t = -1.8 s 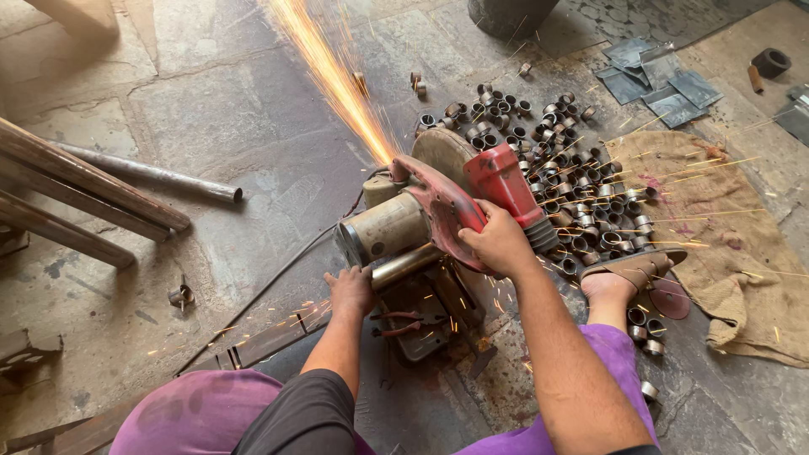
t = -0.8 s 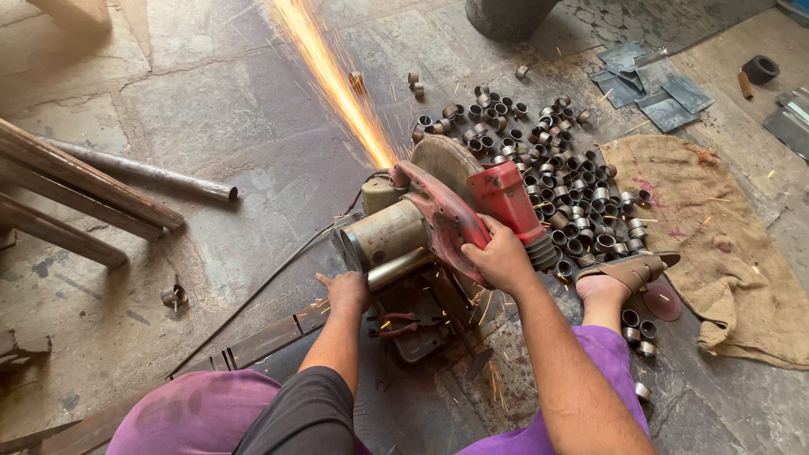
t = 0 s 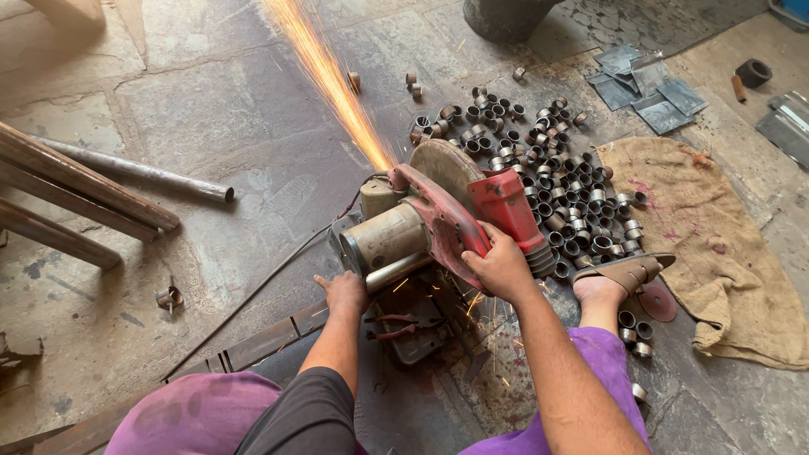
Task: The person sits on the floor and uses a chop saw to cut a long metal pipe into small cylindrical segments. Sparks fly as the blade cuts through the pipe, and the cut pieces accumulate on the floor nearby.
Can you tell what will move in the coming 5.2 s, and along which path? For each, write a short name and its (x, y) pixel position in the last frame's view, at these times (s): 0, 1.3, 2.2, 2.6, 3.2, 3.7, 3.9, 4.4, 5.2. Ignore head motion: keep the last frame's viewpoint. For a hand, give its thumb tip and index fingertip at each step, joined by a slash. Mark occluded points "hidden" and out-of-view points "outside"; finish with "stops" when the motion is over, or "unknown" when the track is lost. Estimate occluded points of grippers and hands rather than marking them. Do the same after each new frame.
red chop saw: hidden (439, 222) (424, 194) (423, 196) (429, 206) stops
left hand: (356, 291)/(357, 288) (359, 293)/(358, 282) (364, 309)/(358, 281) (362, 305)/(367, 283) (361, 302)/(366, 276) stops

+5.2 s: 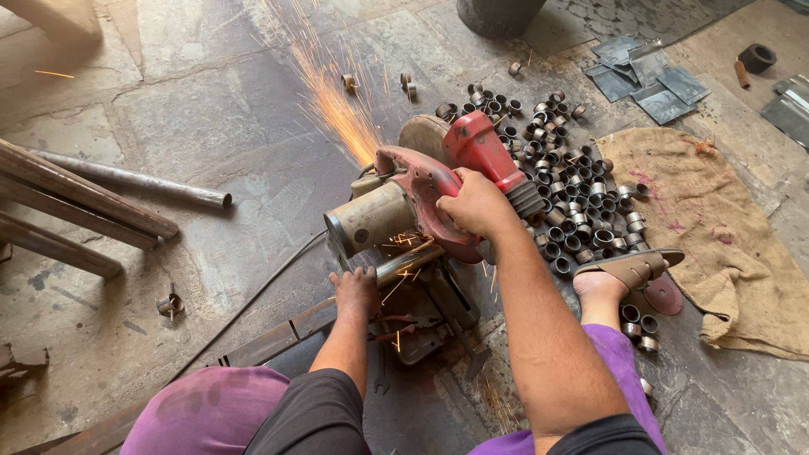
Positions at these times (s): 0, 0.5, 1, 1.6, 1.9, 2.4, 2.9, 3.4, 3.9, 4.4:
red chop saw: (430, 197) (431, 197) (432, 200) (434, 202) (436, 204) (436, 206) (435, 210) (437, 211) stops
right hand: (440, 206)/(443, 190) (443, 207)/(445, 192) (444, 213)/(446, 191) (447, 217)/(449, 198) (449, 222)/(453, 198) (452, 227)/(456, 204) (454, 234)/(457, 209) (454, 237)/(458, 212) (456, 241)/(461, 216) (458, 244)/(464, 218)

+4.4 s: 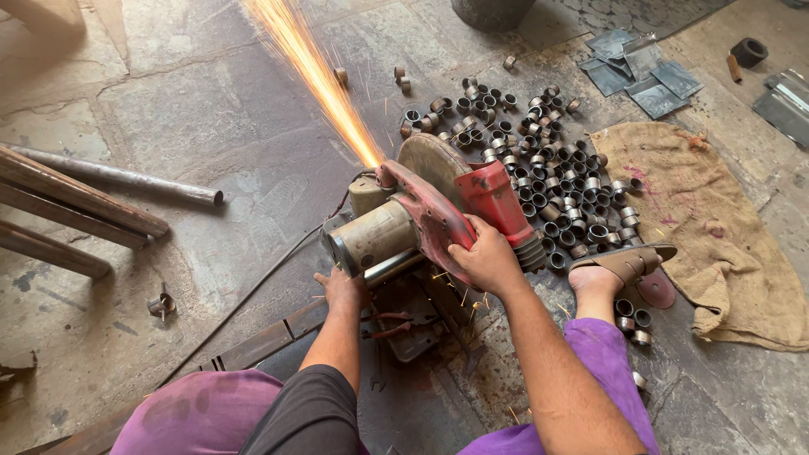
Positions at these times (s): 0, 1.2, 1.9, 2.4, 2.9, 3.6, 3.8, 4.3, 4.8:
red chop saw: (431, 219) (431, 220) (411, 198) (410, 199) (411, 203) stops
left hand: (365, 293)/(362, 267) (364, 295)/(359, 267) (355, 296)/(358, 271) (369, 312)/(359, 269) (367, 301)/(365, 278) (364, 294)/(366, 278) (365, 292)/(367, 278) (366, 291)/(366, 276) (374, 297)/(365, 279)
right hand: (451, 248)/(457, 221) (449, 248)/(450, 222) (422, 196)/(421, 188) (421, 200)/(420, 192) (424, 205)/(422, 194) (431, 208)/(431, 197) stops

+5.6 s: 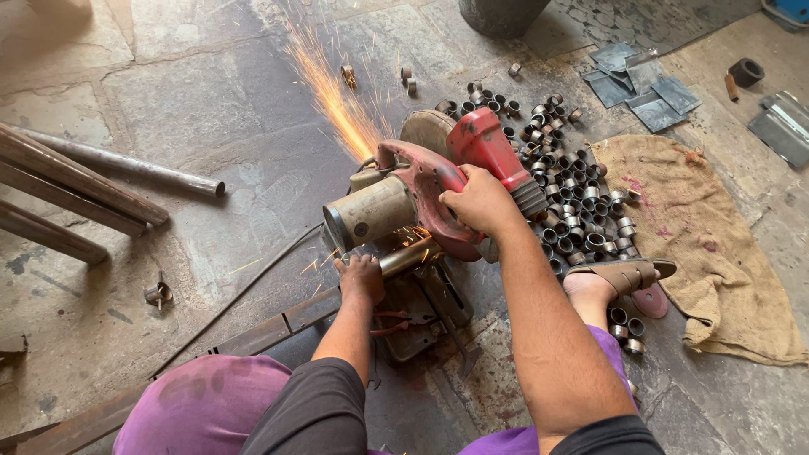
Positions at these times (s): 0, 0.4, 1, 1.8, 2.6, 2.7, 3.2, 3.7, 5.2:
red chop saw: (430, 192) (431, 192) (431, 194) (433, 197) (434, 200) (434, 200) (434, 203) (436, 206) (438, 211)
left hand: (371, 283)/(372, 270) (372, 279)/(373, 266) (372, 279)/(372, 265) (373, 276)/(374, 265) (376, 279)/(374, 268) (373, 274)/(374, 266) (373, 274)/(375, 266) (374, 275)/(374, 266) (376, 266)/(371, 250)
right hand: (442, 198)/(448, 187) (444, 199)/(448, 187) (444, 205)/(449, 186) (447, 211)/(452, 191) (451, 219)/(456, 199) (451, 220)/(455, 200) (452, 224)/(457, 203) (454, 229)/(459, 206) (457, 240)/(464, 216)

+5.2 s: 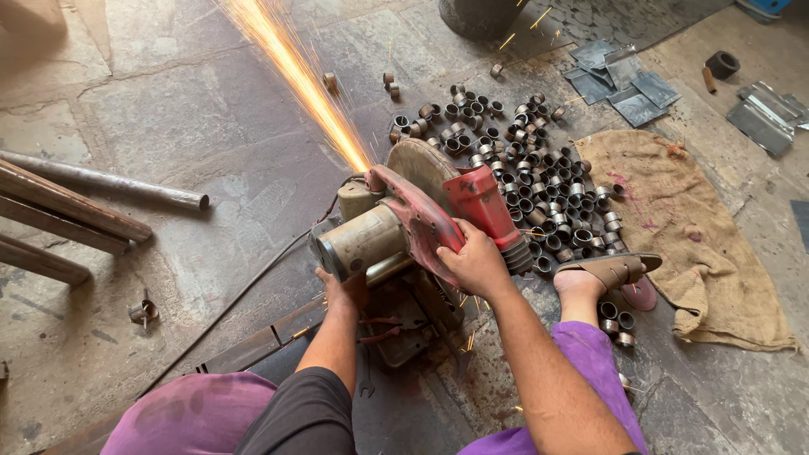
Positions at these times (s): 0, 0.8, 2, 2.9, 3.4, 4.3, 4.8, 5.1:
red chop saw: (420, 221) (419, 224) (407, 204) (389, 205) (401, 203) (414, 207) (418, 207) (425, 206)
short shiny steel pipe: (391, 265) (390, 267) (389, 280) (382, 301) stops
red-handled pliers: (392, 329) (392, 329) (392, 329) (380, 343) (395, 334) (315, 340) (321, 328) (321, 321)
left hand: (362, 276)/(357, 260) (366, 281)/(355, 260) (367, 303)/(351, 264) (359, 365)/(361, 361) (409, 337)/(394, 331) (318, 346)/(296, 345) (329, 337)/(299, 339) (321, 330)/(301, 321)
right hand: (439, 250)/(446, 225) (441, 254)/(450, 228) (414, 204)/(417, 194) (398, 198)/(401, 193) (421, 189)/(426, 178) (419, 198)/(421, 177) (428, 196)/(429, 178) (441, 196)/(442, 179)

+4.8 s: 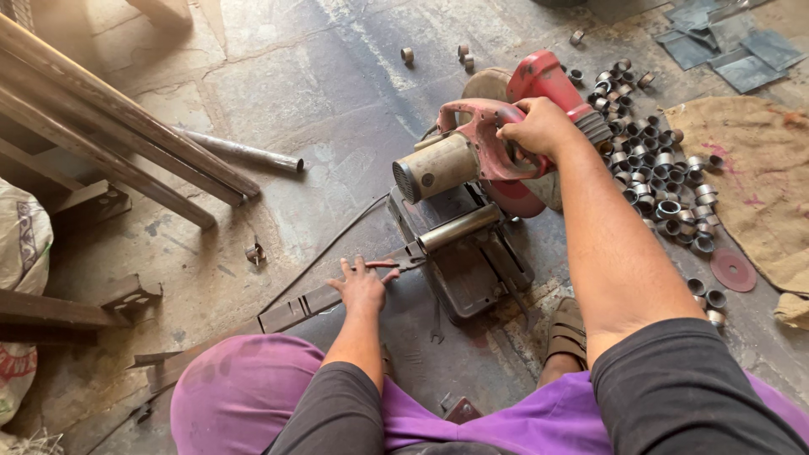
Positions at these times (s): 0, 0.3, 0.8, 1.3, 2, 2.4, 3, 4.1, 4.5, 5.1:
red chop saw: (490, 148) (498, 147) (487, 154) (480, 148) (476, 136) (473, 137) (472, 141) stops
left hand: (398, 274)/(371, 277) (391, 268)/(373, 261) (392, 278)/(373, 275) (371, 285)/(371, 277) (374, 283)/(381, 258) (391, 274)/(382, 256) (379, 277)/(388, 255) (383, 285)/(389, 252) (390, 274)/(384, 253) (393, 268)/(387, 250)
right hand: (502, 135)/(503, 120) (514, 136)/(516, 122) (503, 144)/(504, 127) (492, 141)/(493, 123) (485, 124)/(487, 117) (479, 123)/(479, 117) (477, 131)/(478, 126) stops

